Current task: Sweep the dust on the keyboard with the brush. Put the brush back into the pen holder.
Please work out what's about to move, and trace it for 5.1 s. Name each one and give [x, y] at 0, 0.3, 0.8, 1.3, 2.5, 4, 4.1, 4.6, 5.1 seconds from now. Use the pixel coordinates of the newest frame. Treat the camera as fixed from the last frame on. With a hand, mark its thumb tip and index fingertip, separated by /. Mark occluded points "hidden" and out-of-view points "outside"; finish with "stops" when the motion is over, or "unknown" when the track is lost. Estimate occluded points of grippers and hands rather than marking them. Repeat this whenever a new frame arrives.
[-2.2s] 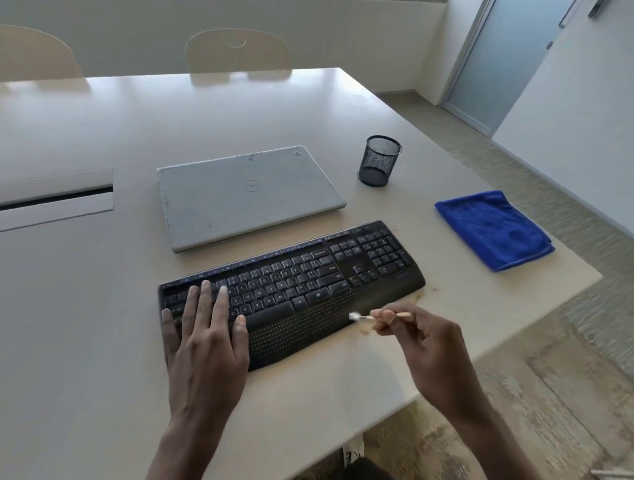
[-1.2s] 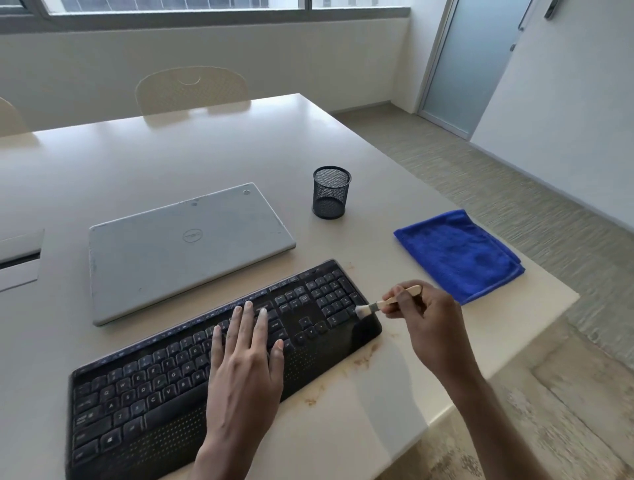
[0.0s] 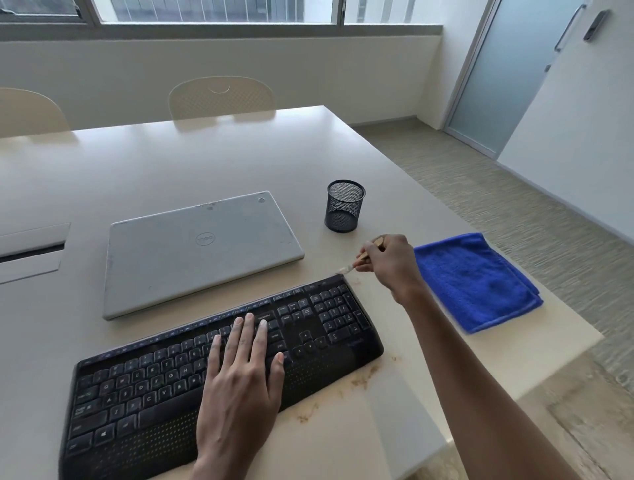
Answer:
small wooden brush: [363, 257] [370, 257] [370, 266] [385, 285] [414, 290] [387, 252] stops
blue towel: [477, 281] [477, 281] [477, 281] [477, 281] [477, 281] [477, 281] [478, 276] [503, 291] [378, 264]
left hand: [277, 357]/[259, 325] [278, 357]/[260, 324] [277, 357]/[260, 325] [276, 357]/[258, 325] [278, 350]/[260, 322] [433, 297]/[434, 270] [427, 303]/[434, 272] [458, 285]/[441, 273] [373, 278]/[383, 276]
right hand: [370, 245]/[364, 259] [377, 246]/[369, 258] [377, 253]/[369, 265] [393, 262]/[384, 276] [417, 292]/[412, 287] [451, 267]/[451, 248] [446, 288]/[447, 260] [488, 288]/[477, 276] [395, 281]/[386, 258]

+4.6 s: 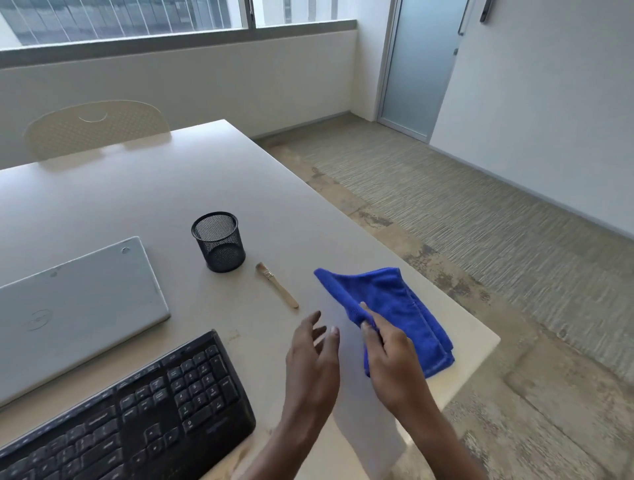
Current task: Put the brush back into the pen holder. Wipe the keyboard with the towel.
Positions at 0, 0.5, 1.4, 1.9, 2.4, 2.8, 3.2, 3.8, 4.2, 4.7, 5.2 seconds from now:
blue towel: [391, 315] [218, 331] [123, 434] [118, 426] [105, 436] [92, 430] [189, 398] [210, 381] [65, 449] outside [139, 401]
left hand: [335, 324]/[323, 308] [205, 355]/[239, 337] [88, 433]/[93, 389] [91, 369]/[84, 372] [74, 375]/[85, 339] [19, 380]/[47, 335] outside outside outside outside outside
right hand: [365, 322]/[359, 306] [207, 369]/[213, 329] [127, 397]/[128, 368] [79, 448]/[92, 394] [91, 421]/[139, 344] [83, 427]/[99, 391] [167, 372]/[179, 372] [156, 385]/[172, 338] outside/[23, 408] outside [120, 417]/[83, 377]

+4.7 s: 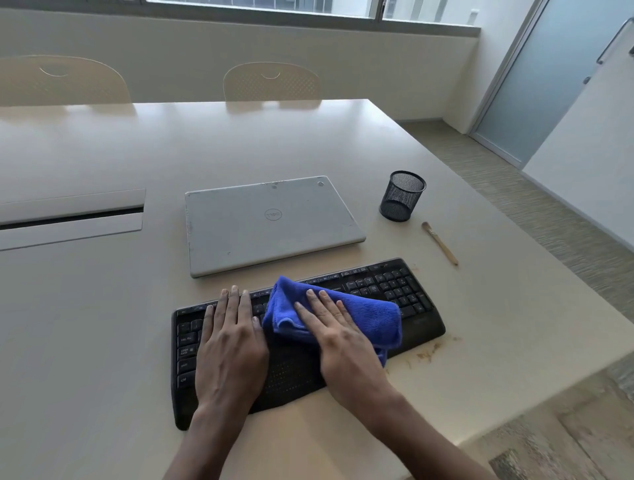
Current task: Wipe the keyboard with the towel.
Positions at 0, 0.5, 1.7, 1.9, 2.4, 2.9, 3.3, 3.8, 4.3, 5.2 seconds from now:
blue towel: [339, 318] [367, 285] [421, 297] [411, 309] [334, 346] [321, 330] [325, 320] [326, 320] [337, 311] [402, 287]
right hand: [332, 336]/[299, 291] [356, 291]/[335, 256] [403, 301]/[399, 261] [390, 312]/[385, 270] [305, 368]/[308, 357] [291, 347]/[289, 324] [300, 336]/[292, 309] [302, 335]/[291, 309] [322, 318]/[308, 269] [378, 283]/[383, 248]

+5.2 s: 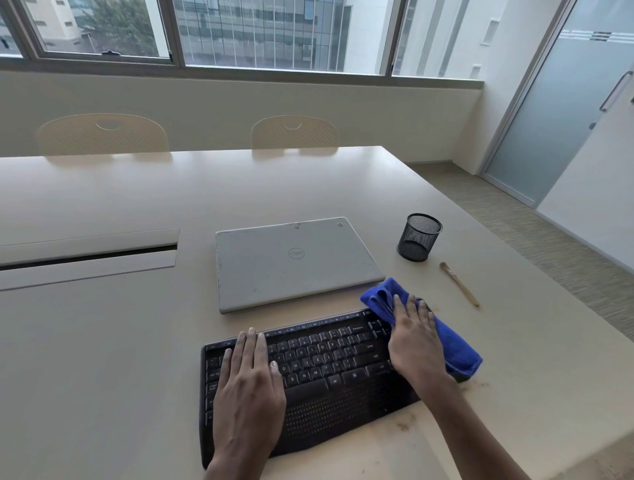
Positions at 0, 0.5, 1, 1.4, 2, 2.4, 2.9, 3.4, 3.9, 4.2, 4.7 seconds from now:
blue towel: [424, 328] [411, 331] [344, 345] [271, 356] [251, 381] [282, 390] [330, 374] [392, 336] [438, 337] [399, 370] [306, 385]
left hand: [271, 367]/[258, 339] [262, 372]/[244, 348] [260, 371]/[245, 345] [187, 378]/[177, 341] [152, 401]/[150, 361] [195, 378]/[196, 343] [243, 368]/[226, 339] [250, 371]/[223, 343] [247, 370]/[221, 345] [248, 372]/[223, 346] [241, 371]/[219, 344]
right hand: [400, 323]/[404, 288] [379, 329]/[383, 290] [311, 337]/[319, 297] [241, 363]/[238, 318] [260, 409]/[212, 400] [305, 405]/[266, 427] [365, 382]/[333, 405] [421, 352]/[385, 359] [425, 346]/[404, 314] [371, 360]/[376, 334] [277, 390]/[281, 356]

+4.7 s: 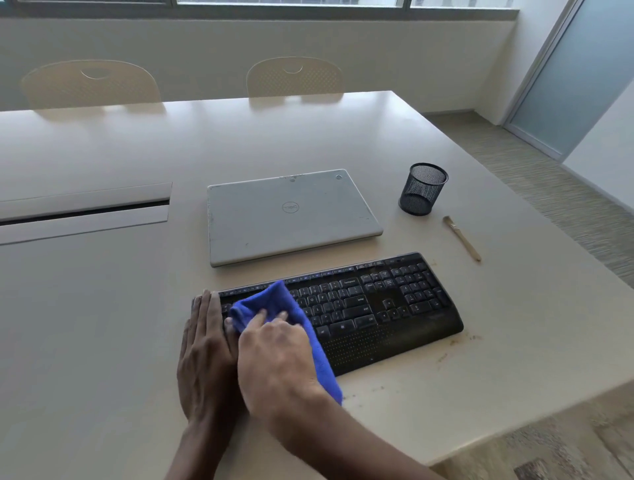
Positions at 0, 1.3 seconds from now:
blue towel: [292, 335] [502, 289]
left hand: [229, 321]/[208, 296] [327, 302]/[288, 268]
right hand: [261, 338]/[268, 307] [500, 263]/[499, 259]

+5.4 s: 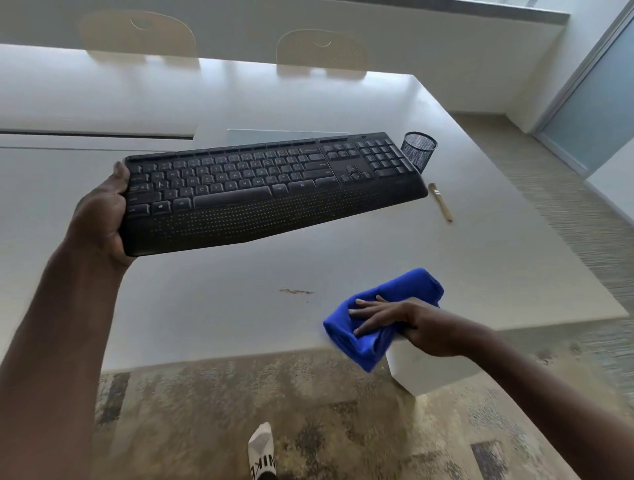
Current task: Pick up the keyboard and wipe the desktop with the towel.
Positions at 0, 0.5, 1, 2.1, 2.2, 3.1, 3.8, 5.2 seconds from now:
blue towel: [381, 315] [495, 284] [363, 225] [314, 313] [330, 326] [428, 309] [287, 253] [468, 295]
black keyboard: [272, 190] [260, 166] hidden [265, 166] [269, 172] [278, 181] [248, 162] [278, 239]
left hand: [125, 162]/[159, 165] [106, 133]/[144, 137] unknown
right hand: [396, 332]/[358, 333] [504, 273]/[476, 255] [329, 230]/[326, 201] [334, 317]/[302, 337] [351, 336]/[321, 357] [411, 312]/[421, 271] [252, 220]/[272, 218] [455, 269]/[464, 247]

